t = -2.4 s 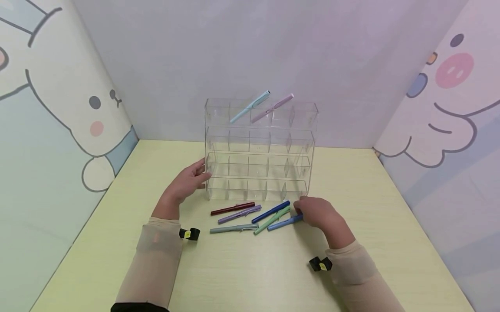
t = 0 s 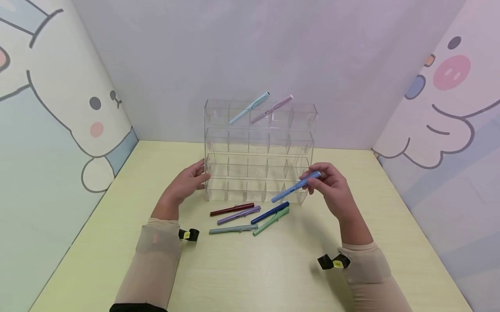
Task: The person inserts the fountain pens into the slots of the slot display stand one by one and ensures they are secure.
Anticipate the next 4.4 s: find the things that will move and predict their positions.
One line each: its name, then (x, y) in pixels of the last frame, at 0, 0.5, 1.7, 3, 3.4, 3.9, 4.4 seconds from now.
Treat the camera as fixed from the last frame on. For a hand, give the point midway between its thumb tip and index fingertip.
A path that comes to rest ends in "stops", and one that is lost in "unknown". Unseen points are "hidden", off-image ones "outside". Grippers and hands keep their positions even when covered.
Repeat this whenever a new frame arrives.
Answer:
medium blue fountain pen: (296, 187) (298, 178) (315, 158) (328, 122) (329, 113) (328, 102) (320, 100)
right hand: (312, 175) (320, 166) (340, 156) (356, 116) (356, 104) (353, 90) (344, 86)

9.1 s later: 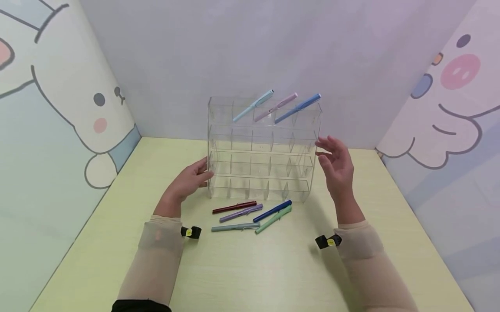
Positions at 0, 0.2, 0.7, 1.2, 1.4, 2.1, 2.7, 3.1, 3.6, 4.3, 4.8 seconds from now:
right hand: (327, 147) (327, 152) (324, 160) (306, 181) (300, 188) (286, 210) (283, 219) (286, 221) (288, 224) (286, 217) (281, 212)

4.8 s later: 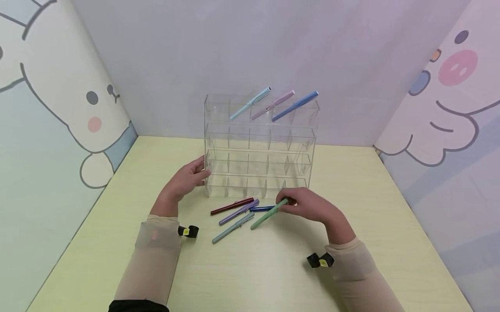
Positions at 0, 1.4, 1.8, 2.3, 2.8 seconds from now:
mint green fountain pen: (270, 214) (282, 162) (284, 139) (279, 120) (271, 117)
right hand: (278, 211) (298, 148) (301, 125) (297, 104) (287, 102)

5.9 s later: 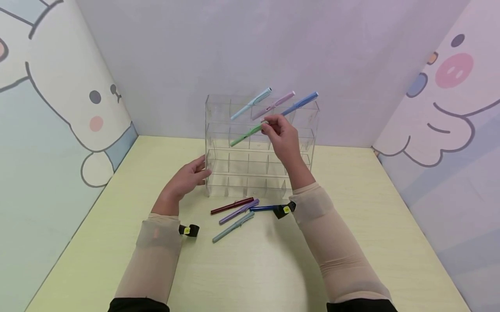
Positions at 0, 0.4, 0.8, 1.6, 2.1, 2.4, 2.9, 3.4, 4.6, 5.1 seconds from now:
right hand: (263, 121) (265, 118) (281, 118) (302, 150) (298, 162) (289, 180) (283, 199) (282, 207) (286, 210) (287, 208)

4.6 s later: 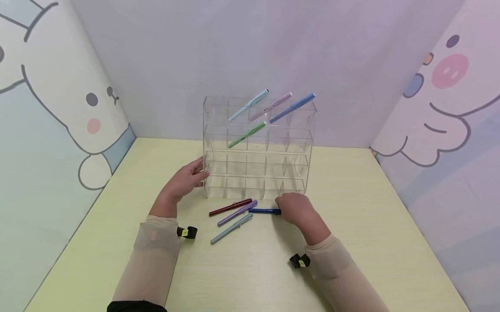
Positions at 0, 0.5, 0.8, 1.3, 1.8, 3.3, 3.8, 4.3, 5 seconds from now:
dark blue fountain pen: (270, 211) (269, 206) (272, 197) (279, 193) (285, 176) (302, 150) (303, 126) (299, 117) (287, 125)
right hand: (285, 212) (285, 209) (286, 203) (284, 193) (291, 175) (323, 139) (323, 114) (318, 104) (304, 112)

